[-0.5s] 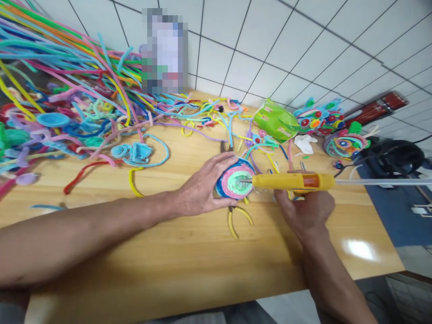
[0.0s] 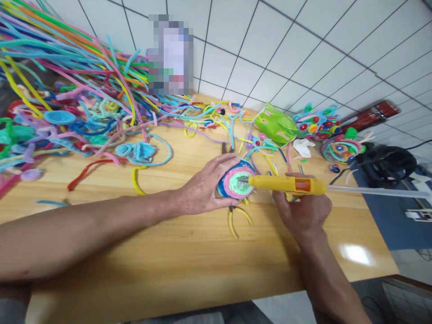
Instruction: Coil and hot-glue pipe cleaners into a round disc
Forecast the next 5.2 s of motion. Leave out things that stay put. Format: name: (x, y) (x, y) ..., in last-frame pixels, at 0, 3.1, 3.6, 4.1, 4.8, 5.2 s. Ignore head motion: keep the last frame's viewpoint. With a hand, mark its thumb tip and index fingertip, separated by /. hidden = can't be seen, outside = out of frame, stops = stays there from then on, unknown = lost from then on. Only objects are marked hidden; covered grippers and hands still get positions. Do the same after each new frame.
yellow hot glue gun: (292, 185) hidden hidden (298, 179) stops
left hand: (239, 207)/(244, 160) (235, 215)/(241, 160) stops

